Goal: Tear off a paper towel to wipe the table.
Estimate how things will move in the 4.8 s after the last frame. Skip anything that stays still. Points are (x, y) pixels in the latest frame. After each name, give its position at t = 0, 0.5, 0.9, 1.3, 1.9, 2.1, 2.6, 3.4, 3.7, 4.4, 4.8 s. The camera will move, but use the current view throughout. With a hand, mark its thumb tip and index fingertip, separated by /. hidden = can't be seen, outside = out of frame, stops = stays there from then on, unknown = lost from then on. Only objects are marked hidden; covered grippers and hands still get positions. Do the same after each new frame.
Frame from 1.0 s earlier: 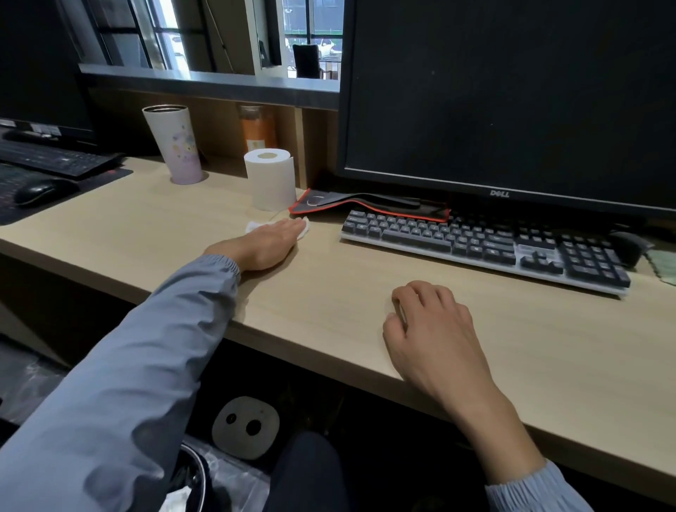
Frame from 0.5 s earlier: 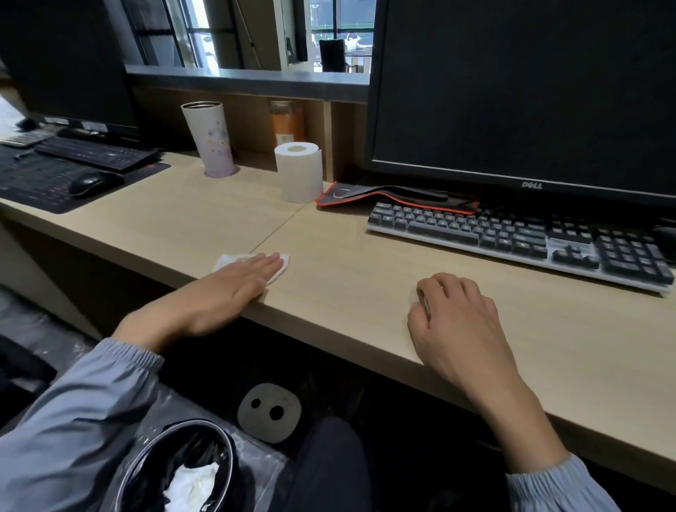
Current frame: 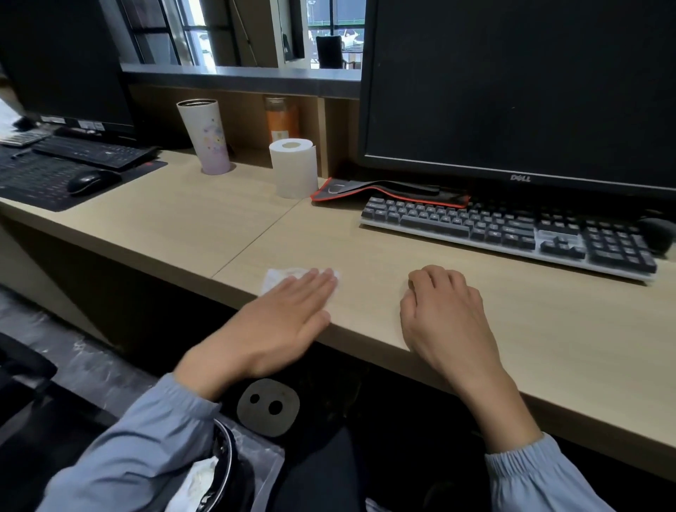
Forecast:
white paper towel: (296, 281) (341, 248) (349, 237) (417, 251) (486, 273) (456, 268) (458, 256) (432, 251) (532, 267) (483, 305) (612, 287)
left hand: (325, 309)/(334, 270) (365, 259)/(374, 240) (380, 249)/(382, 229) (452, 272)/(452, 244) (464, 255)/(471, 225) (400, 269)/(405, 256) (373, 276)/(373, 281) (373, 274)/(376, 272) (374, 278)/(372, 287) (381, 279)/(374, 289) (383, 279)/(373, 289)
right hand: (418, 292)/(413, 288) (432, 299)/(423, 297) (470, 309)/(459, 309) (501, 307)/(484, 304) (538, 291)/(524, 275) (463, 277)/(467, 246) (409, 280)/(424, 248) (395, 272)/(399, 244) (500, 280)/(500, 253) (450, 337)/(444, 295) (576, 291)/(570, 271)

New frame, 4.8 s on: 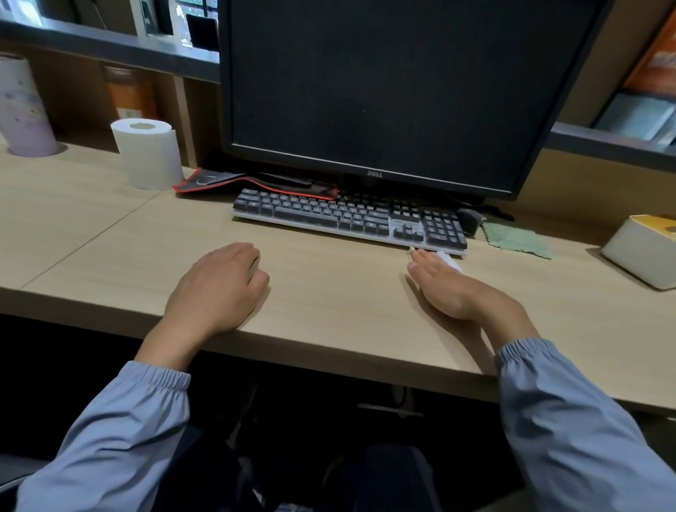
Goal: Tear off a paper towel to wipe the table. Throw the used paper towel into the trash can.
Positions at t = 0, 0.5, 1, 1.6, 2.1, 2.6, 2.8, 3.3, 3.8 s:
white paper towel: (439, 261) (450, 289) (330, 302) (267, 304) (178, 330) (188, 298) (202, 292) (228, 282) (78, 323)
left hand: (256, 270)/(246, 281) (260, 270)/(247, 282) (254, 264)/(260, 261) (195, 306)/(211, 284) (147, 325)/(154, 307) (183, 292)/(179, 272) (202, 280)/(194, 270) (211, 294)/(217, 268) (60, 331)/(55, 324)
right hand: (415, 266)/(413, 250) (415, 306)/(418, 276) (281, 355)/(297, 294) (287, 299)/(251, 278) (207, 315)/(168, 295) (203, 302)/(182, 265) (221, 299)/(195, 264) (239, 286)/(221, 248) (83, 335)/(67, 307)

